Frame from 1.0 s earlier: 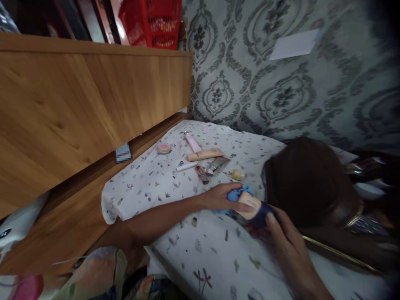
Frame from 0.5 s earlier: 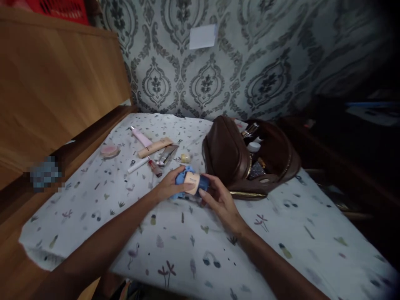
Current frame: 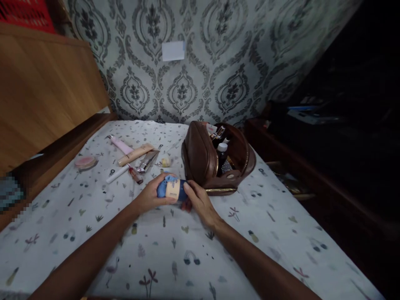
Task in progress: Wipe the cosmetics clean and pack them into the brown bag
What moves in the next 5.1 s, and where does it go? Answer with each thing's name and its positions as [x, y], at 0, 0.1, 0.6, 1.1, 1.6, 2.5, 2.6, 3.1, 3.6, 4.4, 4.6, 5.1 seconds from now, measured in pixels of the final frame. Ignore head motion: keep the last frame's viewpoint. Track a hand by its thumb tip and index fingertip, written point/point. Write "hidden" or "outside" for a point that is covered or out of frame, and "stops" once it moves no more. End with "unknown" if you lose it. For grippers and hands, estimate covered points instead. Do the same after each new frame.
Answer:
peach bottle with dark blue cap: [177, 189] [177, 189] [176, 186] [182, 181] [226, 164] [242, 119] [235, 119] [216, 124] [215, 126] [212, 130] stops
light blue wiping cloth: [162, 189] [162, 189] [161, 188] [168, 194] [194, 166] [203, 133] [200, 135] [205, 135] [206, 133] [164, 153] [170, 160] [169, 177]
left hand: [177, 201]/[176, 179] [177, 199]/[175, 178] [177, 195]/[173, 177] [180, 188]/[176, 172] [207, 149]/[193, 162] [214, 133]/[216, 142] [211, 133]/[209, 140] [208, 132]/[208, 136] [209, 132]/[211, 136] [166, 152]/[171, 148] [169, 162]/[172, 155] [170, 179]/[176, 164]
right hand: [184, 183]/[180, 188] [186, 182]/[180, 181] [177, 191]/[181, 186] [182, 192]/[191, 174] [223, 177]/[235, 156] [234, 125]/[245, 114] [229, 125]/[238, 115] [217, 135]/[215, 121] [209, 132]/[207, 125] [213, 161]/[206, 169] [182, 185]/[178, 189] [177, 177]/[174, 172]

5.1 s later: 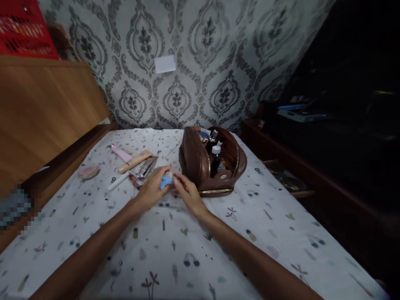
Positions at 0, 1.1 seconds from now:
light blue wiping cloth: [166, 181] [158, 199]
left hand: [167, 183]/[171, 169] [171, 202]/[167, 188]
right hand: [173, 181]/[170, 176] [170, 188]/[167, 190]

